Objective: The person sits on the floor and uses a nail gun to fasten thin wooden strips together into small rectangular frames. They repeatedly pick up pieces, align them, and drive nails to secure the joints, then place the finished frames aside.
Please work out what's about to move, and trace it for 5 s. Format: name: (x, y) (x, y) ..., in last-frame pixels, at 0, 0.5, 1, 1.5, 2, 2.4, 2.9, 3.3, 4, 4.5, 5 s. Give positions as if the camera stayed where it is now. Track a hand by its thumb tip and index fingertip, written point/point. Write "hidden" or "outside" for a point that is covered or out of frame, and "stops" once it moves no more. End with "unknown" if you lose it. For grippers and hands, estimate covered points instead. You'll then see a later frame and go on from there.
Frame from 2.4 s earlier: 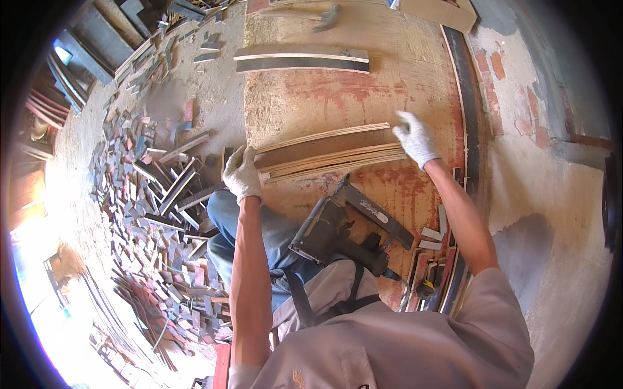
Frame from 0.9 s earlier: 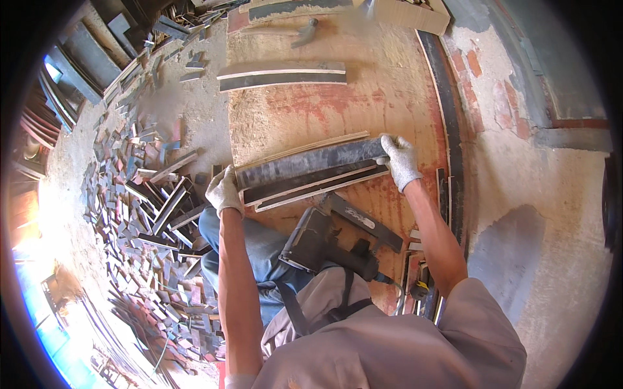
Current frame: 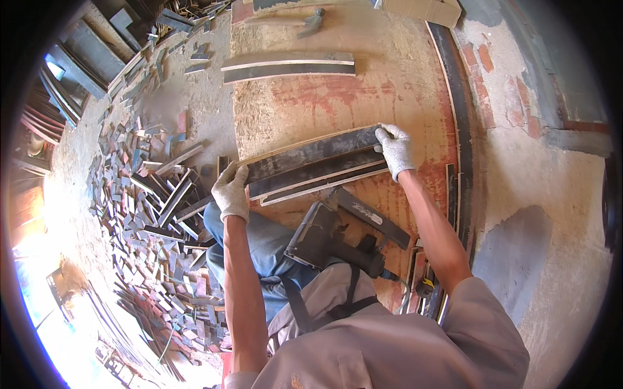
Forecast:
dark gray nail gun: (334, 237) (334, 237) (334, 237) (334, 237) (334, 237) (334, 237) (335, 237) (432, 166) (421, 144) (404, 142) (389, 145)
thin plywood strip: (310, 142) (310, 145) (310, 149) (309, 150) (313, 149) (324, 141) (319, 141) hidden hidden hidden hidden
left hand: (243, 167)/(239, 161) (242, 167)/(239, 164) (243, 177)/(236, 174) (241, 184)/(235, 180) (292, 157)/(283, 142) (315, 147)/(311, 144) (316, 144)/(311, 145) (316, 144)/(310, 145) (318, 143)/(312, 146) (319, 143)/(314, 145) (314, 144)/(306, 141)
right hand: (376, 130)/(376, 124) (378, 132)/(377, 129) (377, 137)/(379, 132) (378, 136)/(379, 132) (376, 133)/(377, 131) (377, 133)/(382, 129) (341, 259)/(354, 220) (419, 192)/(425, 203) (416, 162)/(413, 163) (401, 165)/(395, 163) (385, 169)/(379, 165)

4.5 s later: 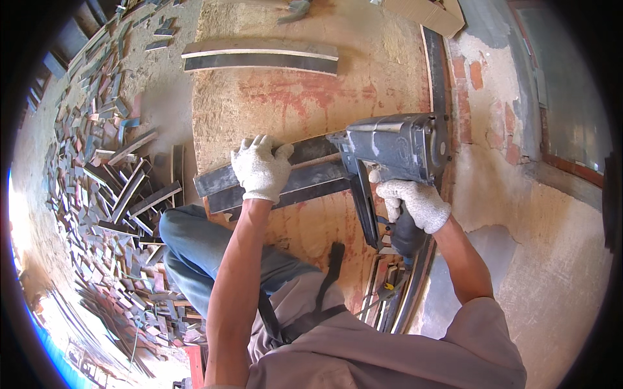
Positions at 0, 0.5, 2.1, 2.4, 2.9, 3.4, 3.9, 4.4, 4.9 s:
dark gray nail gun: (386, 163) (369, 165) (349, 196) (336, 198) (317, 246) (302, 254) stops
thin plywood strip: hidden hidden (314, 141) (316, 139) (269, 143) hidden hidden hidden hidden
mottled black plywood strip: (277, 159) (276, 159) (319, 151) (322, 147) (276, 157) (125, 179) (130, 168) stops
tan and black plywood strip: (261, 46) (261, 46) (261, 46) (261, 46) (261, 46) (255, 44) (260, 81) (267, 149) (266, 154)
left hand: (287, 148)/(281, 150) (281, 148)/(273, 144) (256, 164)/(262, 163) (257, 164)/(264, 162) (190, 173)/(199, 175) (137, 242)/(128, 238) (182, 193)/(163, 185) (205, 168)/(189, 157) (177, 171)/(175, 159)
right hand: (380, 187)/(372, 183) (361, 189)/(354, 183) (334, 225)/(334, 225) (325, 229)/(322, 219) (313, 270)/(324, 237) (318, 69)/(319, 52) (321, 101)/(325, 91) (330, 147)/(329, 136) (356, 169)/(354, 168)

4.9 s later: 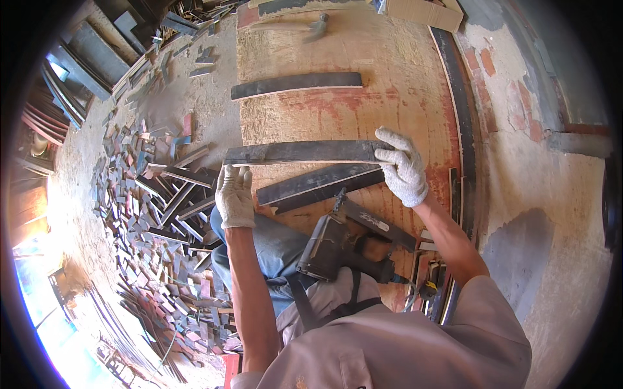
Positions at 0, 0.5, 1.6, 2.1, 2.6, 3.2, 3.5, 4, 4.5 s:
tan and black plywood strip: (305, 152) (290, 178) (264, 198) (317, 163) (298, 155) stops
left hand: (228, 170)/(226, 161) (263, 167)/(270, 156) (249, 162)/(297, 145) (275, 207)/(280, 199) (236, 179)/(234, 171) (236, 181)/(230, 169) stops
right hand: (384, 158)/(379, 154) (355, 226)/(347, 223) (333, 235)/(330, 187) (353, 129)/(353, 110) (375, 165)/(372, 147) (380, 162)/(375, 146) (381, 162)/(378, 142) (375, 168)/(384, 147) (377, 168)/(380, 159)

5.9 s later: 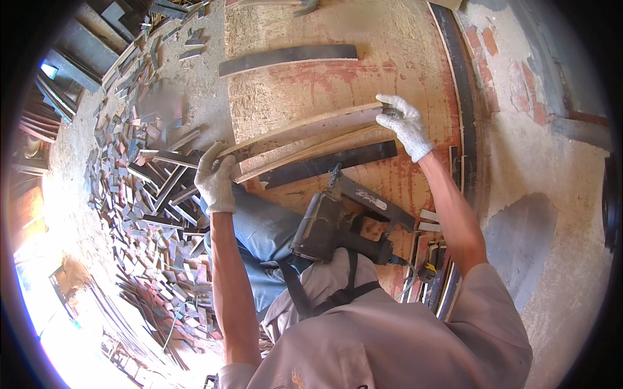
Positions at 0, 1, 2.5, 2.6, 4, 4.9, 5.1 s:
gray-black plywood strip: (307, 153) (307, 153) (311, 148) (308, 148) (308, 150) (313, 149) (327, 141)
tan and black plywood strip: (302, 127) (362, 195) (314, 160) (312, 159) (312, 163) (313, 163) (321, 158)
left hand: (230, 158)/(220, 144) (319, 216)/(316, 190) (248, 179)/(239, 176) (247, 179)/(238, 176) (238, 178)/(233, 177) (295, 166)/(277, 143) (332, 171)/(322, 143)
right hand: (378, 118)/(377, 99) (420, 140)/(440, 121) (377, 132)/(378, 126) (377, 133)/(377, 127) (377, 142)/(381, 134) stops

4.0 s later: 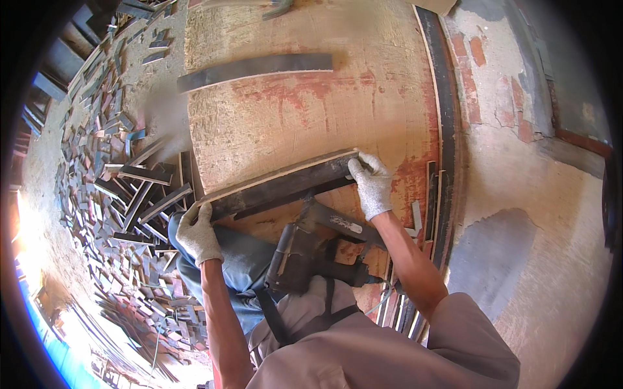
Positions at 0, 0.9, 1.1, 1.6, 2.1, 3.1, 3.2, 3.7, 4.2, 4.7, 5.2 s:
dark gray nail gun: (311, 255) (311, 255) (311, 255) (311, 255) (312, 255) (404, 191) (405, 190) (392, 190) (383, 192) (382, 191) (387, 200)
gray-black plywood strip: (276, 173) (281, 172) (296, 164) (298, 164) (303, 163) (303, 162) (304, 161) (303, 162) (303, 163) (278, 167) (321, 155)
tan and black plywood strip: (281, 187) (282, 186) (291, 182) (291, 181) (289, 182) (289, 184) (290, 183) (290, 184) (284, 185) (279, 181) (322, 170)
left hand: (204, 205)/(198, 203) (263, 193)/(242, 171) (303, 195)/(291, 167) (303, 181)/(293, 169) (298, 173)/(294, 168) (299, 172)/(294, 171) (299, 171)/(294, 169) (302, 171)/(296, 168) (302, 171)/(296, 169) (205, 190)/(207, 203) (253, 176)/(257, 174)
right hand: (350, 160)/(354, 151) (349, 159)/(353, 154) (348, 161)/(351, 154) (349, 161)/(352, 155) (316, 277)/(324, 233) (396, 216)/(395, 227) (396, 213)/(392, 220) (383, 218)/(377, 217) (370, 221)/(364, 211) (371, 220)/(363, 207) (373, 227)/(375, 244)

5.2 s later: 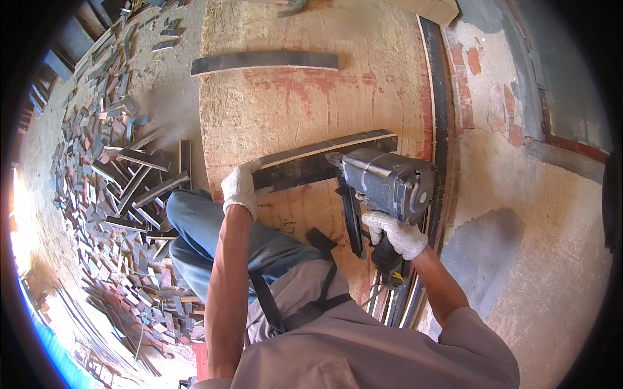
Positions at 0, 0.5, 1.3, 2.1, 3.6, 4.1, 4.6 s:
dark gray nail gun: (382, 190) (378, 187) (358, 194) (348, 197) (313, 239) stops
gray-black plywood strip: (321, 146) (321, 144) (331, 140) (335, 137) hidden hidden hidden
tan and black plywood strip: (321, 160) (321, 156) (332, 150) (336, 147) (135, 171) stops
plain black plywood strip: (265, 59) (265, 59) (265, 59) (265, 59) (264, 62) (284, 147) (283, 142)
left hand: (255, 161)/(258, 160) (256, 155)/(260, 154) (271, 152)/(277, 155) (274, 153)/(281, 154) (186, 187)/(166, 181) (217, 163)/(208, 158) (215, 162)/(202, 170)
right hand: (368, 214)/(369, 231) (360, 209)/(363, 226) (343, 219)/(343, 225) (332, 223)/(339, 226) (317, 78)/(320, 57) (343, 145)/(347, 124) (360, 171)/(363, 152)

